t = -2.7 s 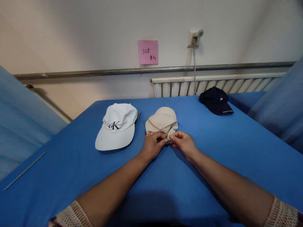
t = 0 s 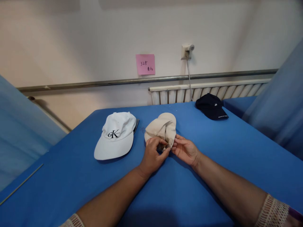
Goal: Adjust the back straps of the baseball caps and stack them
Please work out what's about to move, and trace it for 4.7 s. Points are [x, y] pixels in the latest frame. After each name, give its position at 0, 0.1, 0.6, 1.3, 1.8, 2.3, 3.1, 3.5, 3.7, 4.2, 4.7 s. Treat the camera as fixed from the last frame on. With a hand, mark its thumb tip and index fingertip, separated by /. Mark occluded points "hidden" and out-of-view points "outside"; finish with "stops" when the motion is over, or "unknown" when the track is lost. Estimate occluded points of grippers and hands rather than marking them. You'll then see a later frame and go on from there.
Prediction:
left hand: [168, 149]/[166, 146] [168, 149]/[166, 146] [169, 149]/[166, 147] [166, 146]/[165, 145] [167, 145]/[165, 144] [167, 147]/[167, 144] [168, 146]/[169, 142] [168, 146]/[168, 146] [167, 145]/[167, 148] [166, 143]/[167, 148] [166, 142]/[166, 147]
right hand: [173, 140]/[171, 135] [173, 140]/[171, 135] [171, 142]/[171, 139] [170, 142]/[173, 142] [169, 142]/[171, 141] [171, 142]/[175, 142] [167, 145]/[170, 144] [168, 144]/[171, 145] [168, 144]/[172, 144] stops

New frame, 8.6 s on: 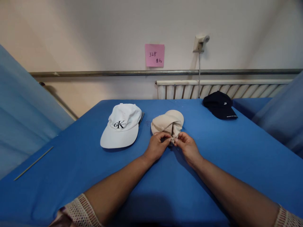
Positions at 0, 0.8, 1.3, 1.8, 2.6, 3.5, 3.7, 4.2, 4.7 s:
left hand: [171, 139]/[172, 139] [172, 141]/[174, 136] [168, 137]/[171, 133] [168, 137]/[172, 135] [170, 139]/[169, 136] [169, 140]/[170, 136] [169, 140]/[170, 136] [172, 141]/[172, 138] [170, 140]/[171, 139]
right hand: [173, 138]/[176, 139] [175, 137]/[177, 137] [174, 140]/[172, 135] [174, 137]/[170, 135] [175, 138]/[174, 138] [173, 141]/[173, 143] [173, 141]/[172, 143] [173, 139]/[175, 142] [173, 140]/[175, 142]

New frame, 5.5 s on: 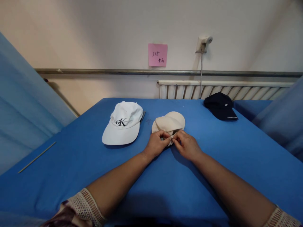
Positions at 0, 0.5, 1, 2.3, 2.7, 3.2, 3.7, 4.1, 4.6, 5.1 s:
left hand: [172, 139]/[171, 139] [170, 138]/[169, 138] [172, 138]/[170, 139] [172, 139]/[171, 143] [171, 137]/[168, 139] [170, 139]/[168, 142] [170, 142]/[170, 143] [170, 144]/[172, 143] [174, 155]/[171, 151] [176, 153]/[177, 152]
right hand: [174, 140]/[174, 142] [174, 140]/[174, 141] [174, 141]/[175, 143] [174, 140]/[177, 142] [174, 139]/[174, 137] [176, 136]/[174, 137] [179, 142]/[176, 137] [181, 138]/[180, 138] [184, 142]/[182, 142] [182, 150]/[179, 151]

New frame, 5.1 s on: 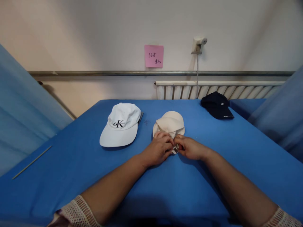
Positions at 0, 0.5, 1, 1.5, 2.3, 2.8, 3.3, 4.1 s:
beige baseball cap: [169, 127] [171, 131] [171, 132] [171, 131] [175, 129] [172, 130] [171, 132] [172, 134]
left hand: [174, 153]/[175, 152] [165, 136]/[165, 133] [168, 136]/[170, 132] [167, 133]/[167, 129] [161, 134]/[159, 132] [158, 131]/[157, 128] [161, 132]/[161, 133] [162, 132]/[163, 132]
right hand: [180, 150]/[177, 150] [185, 148]/[182, 150] [177, 140]/[174, 137] [171, 137]/[175, 141] [193, 122]/[192, 130] [185, 127]/[186, 134] [178, 132]/[180, 139] [179, 132]/[181, 139]

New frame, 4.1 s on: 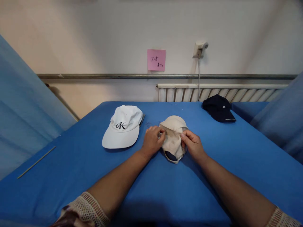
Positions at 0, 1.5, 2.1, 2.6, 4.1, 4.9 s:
left hand: [164, 134]/[165, 134] [164, 141]/[162, 144] [171, 152]/[170, 152] [170, 142]/[168, 130] [165, 130]/[163, 131] [161, 132]/[161, 134]
right hand: [181, 134]/[182, 142] [175, 141]/[178, 139] [178, 138]/[180, 145] [178, 134]/[174, 136] [171, 143]/[173, 132] [179, 141]/[183, 144]

